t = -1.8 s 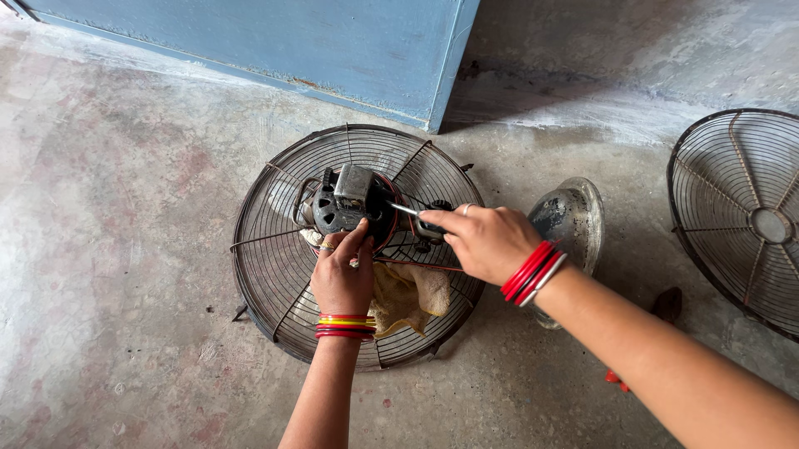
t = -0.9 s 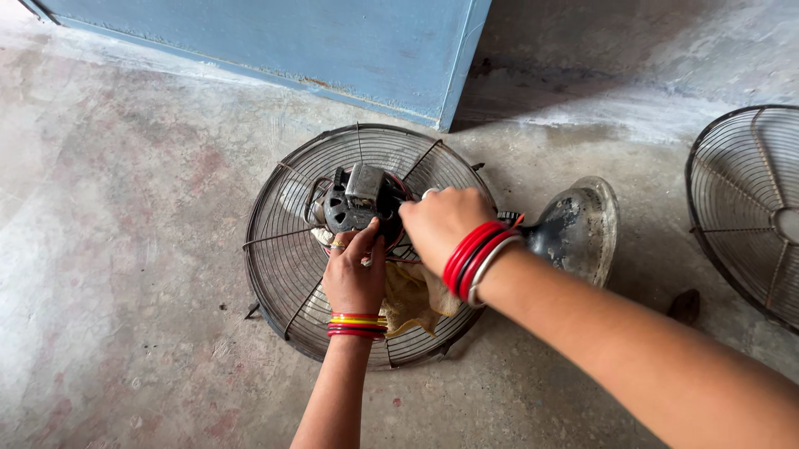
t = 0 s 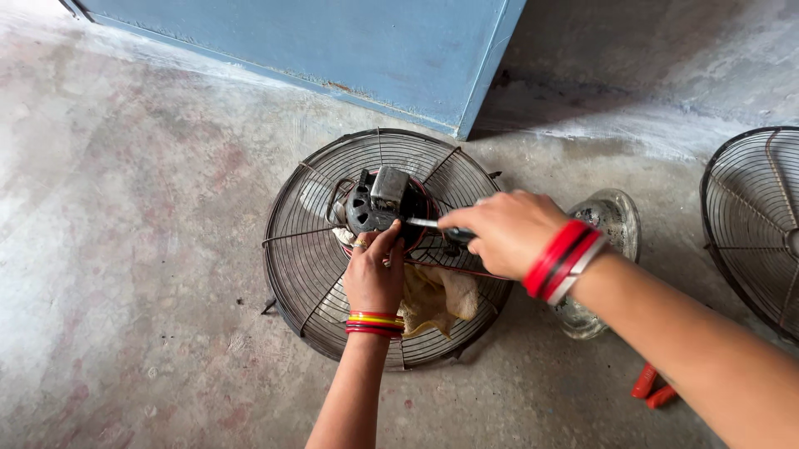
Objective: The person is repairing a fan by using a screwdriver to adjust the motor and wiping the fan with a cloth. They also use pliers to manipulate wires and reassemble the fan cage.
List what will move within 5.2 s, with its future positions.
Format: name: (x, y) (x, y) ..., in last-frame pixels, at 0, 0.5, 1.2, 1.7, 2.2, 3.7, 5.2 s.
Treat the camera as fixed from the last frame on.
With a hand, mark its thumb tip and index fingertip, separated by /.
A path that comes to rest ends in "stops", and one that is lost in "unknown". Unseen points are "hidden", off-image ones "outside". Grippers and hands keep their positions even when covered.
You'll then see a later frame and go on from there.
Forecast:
black-handled screwdriver: (452, 231) (481, 237) (498, 243) (469, 216) (453, 210) (438, 215) (426, 218)
left hand: (399, 238)/(397, 222) (418, 235)/(405, 200) (407, 240)/(396, 220) (413, 227)/(351, 182) (403, 222)/(362, 190) (394, 221)/(355, 190) (393, 222)/(356, 195)
right hand: (476, 242)/(445, 217) (487, 262)/(473, 222) (512, 268)/(493, 238) (477, 234)/(459, 206) (464, 219)/(448, 201) (451, 233)/(440, 209) (430, 227)/(427, 209)

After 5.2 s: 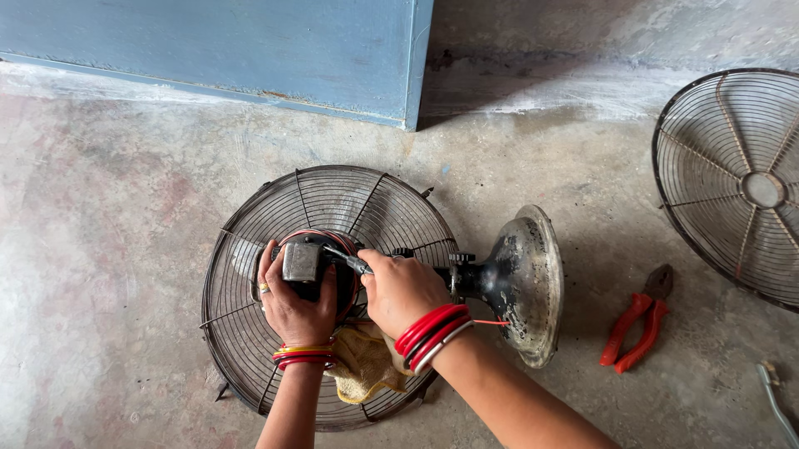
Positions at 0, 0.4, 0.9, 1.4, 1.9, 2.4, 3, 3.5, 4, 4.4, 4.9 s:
black metal table fan: (340, 277) (336, 277) (335, 278) (320, 287) (329, 282) (317, 293) stops
black-handled screwdriver: (358, 264) (352, 262) (372, 265) (364, 286) (288, 344) (338, 349) (395, 320) (399, 322) (398, 325) (414, 349) (396, 308)
yellowish cloth: (366, 362) (366, 362) (366, 362) (366, 362) (366, 362) (366, 362) (366, 362) (366, 362) (366, 362) (362, 367) (340, 324)
left hand: (330, 267)/(283, 249) (330, 267)/(282, 249) (329, 268)/(283, 248) (295, 288)/(245, 253) (185, 315)/(187, 318) (298, 320)/(254, 294) (340, 314)/(333, 285) (328, 295)/(333, 267) (355, 307)/(347, 275) (364, 370)/(363, 351) (349, 316)/(335, 280)
right hand: (363, 275)/(360, 253) (382, 288)/(361, 257) (384, 285)/(375, 256) (385, 312)/(373, 281) (323, 363)/(295, 342) (357, 367)/(346, 342) (406, 345)/(404, 314) (408, 346)/(407, 315) (407, 350)/(406, 321) (424, 375)/(423, 346) (403, 341)/(402, 304)

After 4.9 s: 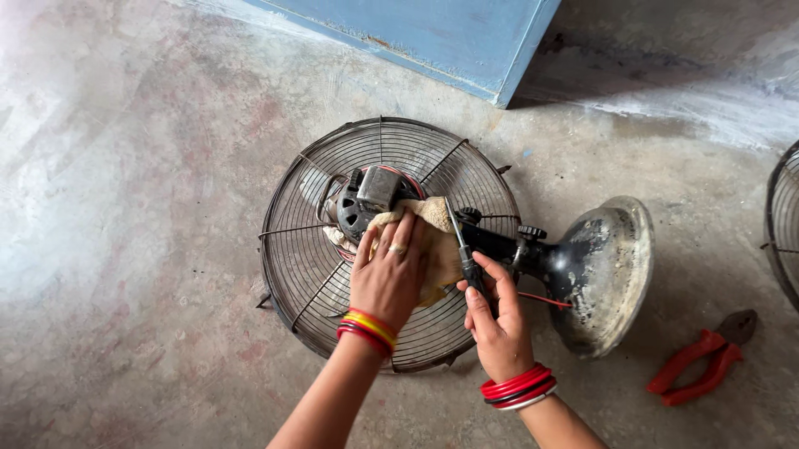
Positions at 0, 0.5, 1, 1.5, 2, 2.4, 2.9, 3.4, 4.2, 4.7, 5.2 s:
black-handled screwdriver: (467, 257) (463, 260) (464, 267) (471, 264) (472, 264) (473, 281) (473, 293) (466, 319) (486, 318) (574, 330) (668, 333)
yellowish cloth: (427, 246) (404, 252) (413, 254) (418, 247) (418, 242) (399, 307) (415, 325) (413, 332) (472, 241) (539, 244) (672, 245)
left hand: (425, 250)/(421, 211) (384, 265)/(394, 227) (402, 257)/(411, 232) (404, 241)/(403, 226) (410, 243)/(409, 197) (380, 293)/(395, 279) (431, 297)/(424, 272) (421, 284)/(428, 265) (478, 226)/(456, 194) (529, 275)/(557, 246) (664, 271)/(661, 224)
right hand: (468, 290)/(473, 256) (467, 294)/(469, 261) (469, 298)/(469, 265) (476, 292)/(476, 260) (479, 295)/(478, 262) (480, 313)/(479, 279) (479, 322)/(476, 290) (481, 346)/(474, 320) (489, 345)/(489, 314) (566, 374)/(580, 339) (652, 356)/(671, 328)

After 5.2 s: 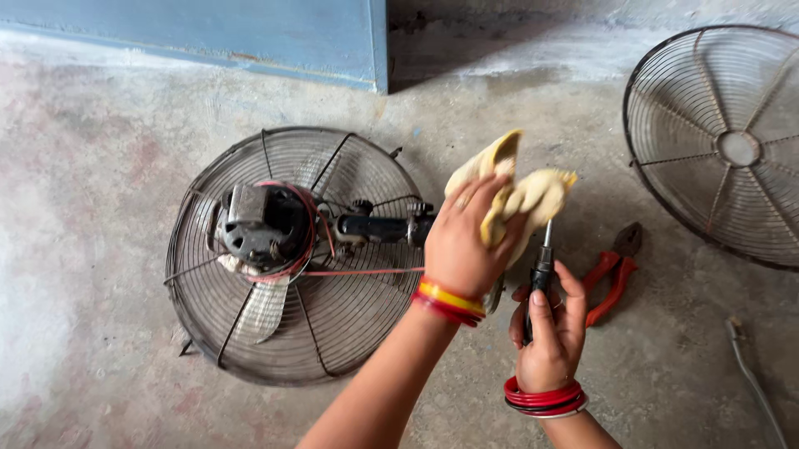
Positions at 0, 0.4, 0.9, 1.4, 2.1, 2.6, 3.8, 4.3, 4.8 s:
black-handled screwdriver: (542, 272) (517, 259) hidden hidden (496, 323) (496, 323) (415, 340) hidden hidden
yellowish cloth: (512, 193) (487, 314) (565, 261) (483, 166) (518, 217) (524, 237) (511, 248) (592, 244) (602, 269)
left hand: (521, 218)/(504, 177) (500, 336)/(511, 306) (606, 281)/(571, 232) (501, 216)/(473, 170) (497, 213)/(475, 174) (491, 282)/(466, 250) (470, 303)/(466, 302) (583, 288)/(576, 263) (488, 222)/(502, 180)
right hand: (541, 295)/(552, 265) (507, 276)/(510, 255) (602, 298)/(574, 257) (490, 177)/(481, 164) (543, 229)/(542, 215) (498, 273)/(513, 252) (544, 276)/(537, 252) (627, 255)/(623, 226) (513, 251)/(497, 196)

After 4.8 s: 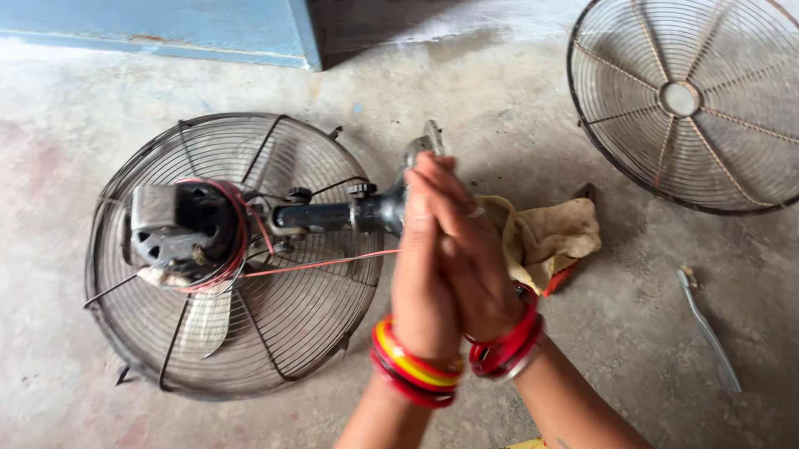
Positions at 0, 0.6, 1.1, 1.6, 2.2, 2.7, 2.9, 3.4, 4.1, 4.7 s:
black metal table fan: (218, 237) (218, 237) (219, 248) (237, 244) (228, 247) (205, 255) (184, 228) (223, 102) (350, 110) (327, 246)
left hand: (416, 210)/(431, 163) (179, 271)/(152, 287) (142, 296)/(117, 321) (131, 332)/(107, 365) (149, 265)/(146, 271) (100, 264)/(98, 253) (28, 239)/(23, 214) (288, 132)/outside (538, 181)/(285, 37) unknown
right hand: (445, 239)/(423, 181) (265, 264)/(246, 194) (279, 261)/(241, 197) (277, 260)/(249, 213) (290, 257)/(249, 213) (301, 248)/(250, 214) (295, 235)/(249, 184) (346, 167)/(366, 117) (457, 181)/(474, 128) (364, 274)/(405, 112)

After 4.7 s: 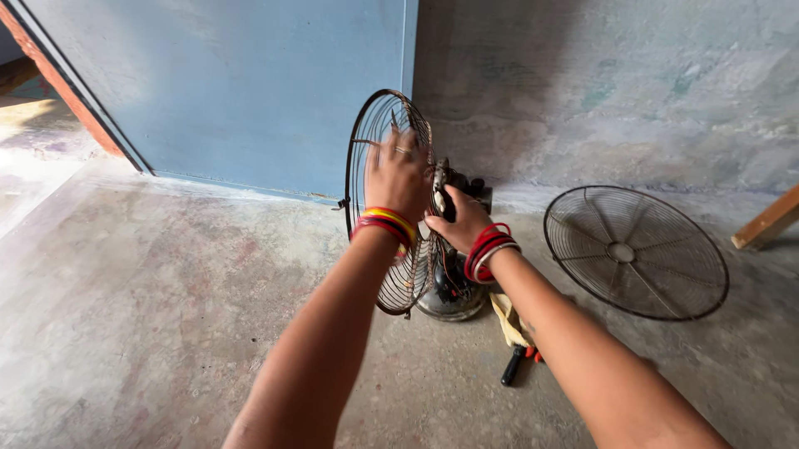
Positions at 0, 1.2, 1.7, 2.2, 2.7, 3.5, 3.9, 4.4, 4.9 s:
black metal table fan: (422, 212) (421, 213) (442, 203) (442, 203) (474, 194) (480, 200) (470, 203) stops
left hand: (426, 176)/(423, 148) (441, 195)/(435, 139) (371, 175)/(345, 141) (359, 149)/(332, 143) (398, 149)/(390, 150) (397, 161)/(374, 150) (394, 201)/(347, 204) (427, 197)/(405, 187) (448, 207)/(437, 188)
right hand: (430, 221)/(448, 188) (529, 231)/(507, 180) (555, 203)/(549, 166) (527, 192)/(530, 194) (581, 163)/(582, 158) (592, 203)/(622, 192) (498, 255)/(532, 235) (486, 227)/(504, 216) (490, 218)/(507, 208)

